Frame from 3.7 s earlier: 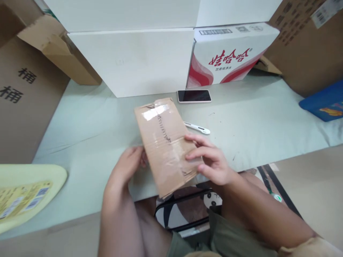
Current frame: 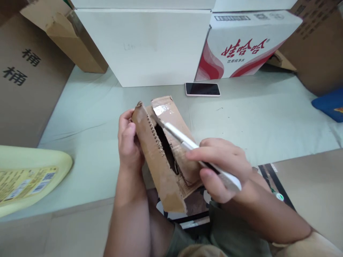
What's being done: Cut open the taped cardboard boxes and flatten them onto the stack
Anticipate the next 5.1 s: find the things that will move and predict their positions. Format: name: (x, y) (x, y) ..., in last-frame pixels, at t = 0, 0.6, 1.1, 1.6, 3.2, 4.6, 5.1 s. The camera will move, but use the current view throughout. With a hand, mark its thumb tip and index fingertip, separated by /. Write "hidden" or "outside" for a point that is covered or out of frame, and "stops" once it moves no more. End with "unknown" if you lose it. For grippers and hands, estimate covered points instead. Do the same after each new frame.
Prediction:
small taped brown cardboard box: (166, 151) (159, 160) (155, 151) (165, 122) (154, 120) (157, 128) (188, 168)
white utility knife: (194, 150) (190, 119) (193, 123) stops
left hand: (131, 120)/(134, 114) (114, 121)/(122, 123) unknown
right hand: (202, 166)/(185, 164) (191, 134)/(189, 135) (201, 132)/(184, 121) (199, 129)/(200, 110) (198, 123)/(198, 117) (229, 108)/(222, 113) unknown

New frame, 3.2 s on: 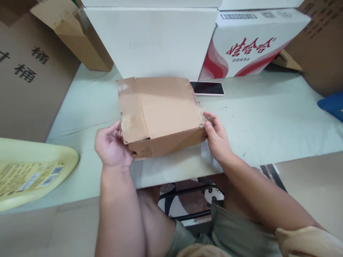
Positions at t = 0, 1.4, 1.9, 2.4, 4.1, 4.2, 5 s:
small taped brown cardboard box: (162, 116) (162, 126) (189, 162) (165, 145) hidden hidden (298, 48)
right hand: (202, 121)/(201, 115) (234, 107)/(226, 112) unknown

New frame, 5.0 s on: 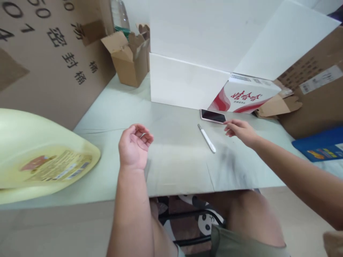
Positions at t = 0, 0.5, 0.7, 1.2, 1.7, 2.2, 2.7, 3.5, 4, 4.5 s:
brown cardboard box with torn flap and rounded tabs: (126, 61) (126, 61) (126, 61) (129, 90) (188, 159) (192, 167) (191, 154) (194, 144) (191, 137) (206, 151)
left hand: (135, 126)/(139, 129) (123, 126)/(129, 131) (120, 125)/(127, 131) (101, 136)/(104, 141) (151, 122)/(157, 120) (179, 138)/(169, 126) (163, 126)/(167, 132) (186, 133)/(177, 136) (180, 136)/(172, 132) (195, 158)/(197, 160)

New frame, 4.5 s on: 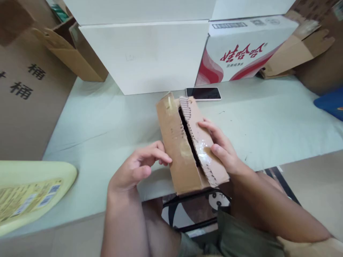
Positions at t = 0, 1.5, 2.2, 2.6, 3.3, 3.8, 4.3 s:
white utility knife: (140, 153) (140, 153) (140, 153) (140, 153) (199, 121) (190, 137) (185, 153)
brown cardboard box with torn flap and rounded tabs: (190, 145) (156, 110) (192, 139) (170, 150) (167, 151) stops
left hand: (152, 175)/(168, 167) (124, 130)/(132, 133) (166, 145)/(162, 155) (136, 133)/(124, 118) (137, 133)/(127, 122) (138, 132)/(128, 122) (140, 133)/(128, 122)
right hand: (209, 146)/(195, 125) (199, 156)/(186, 129) (212, 155)/(195, 135) (202, 160)/(180, 142) (206, 128)/(200, 123) (217, 140)/(208, 141) (192, 161)/(180, 155)

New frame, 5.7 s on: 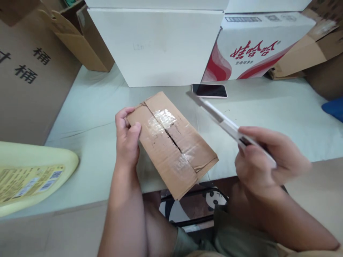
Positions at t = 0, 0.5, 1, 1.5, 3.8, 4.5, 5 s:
white utility knife: (232, 128) (234, 132) (242, 155) (245, 168) hidden hidden hidden
brown cardboard box with torn flap and rounded tabs: (171, 143) (168, 144) (170, 143) (171, 145) (184, 132) (182, 134) (179, 131)
left hand: (139, 121)/(131, 113) (136, 118)/(127, 112) (141, 120)/(132, 112) (142, 119)/(133, 111) (160, 129)/(151, 110) (162, 134)/(147, 112) (153, 138)/(148, 112)
right hand: (239, 143)/(231, 133) (264, 136)/(255, 133) (262, 158)/(254, 158) (266, 173)/(256, 186) (210, 131)/(204, 111) (204, 136)/(191, 123) (203, 135)/(194, 117)

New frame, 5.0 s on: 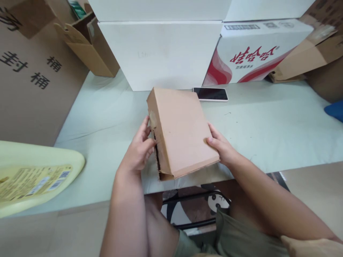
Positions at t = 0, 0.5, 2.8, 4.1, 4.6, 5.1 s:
brown cardboard box with torn flap and rounded tabs: (181, 133) (178, 121) (158, 123) outside (302, 59) (302, 59)
left hand: (156, 140)/(152, 115) (151, 125)/(152, 124) (91, 120)/(111, 114) (162, 122)/(164, 126) (147, 126)/(150, 129) (109, 130)/(109, 136)
right hand: (204, 138)/(195, 120) (216, 124)/(206, 119) (220, 124)/(214, 127) outside (271, 106)/(279, 112) (96, 106)/(93, 104)

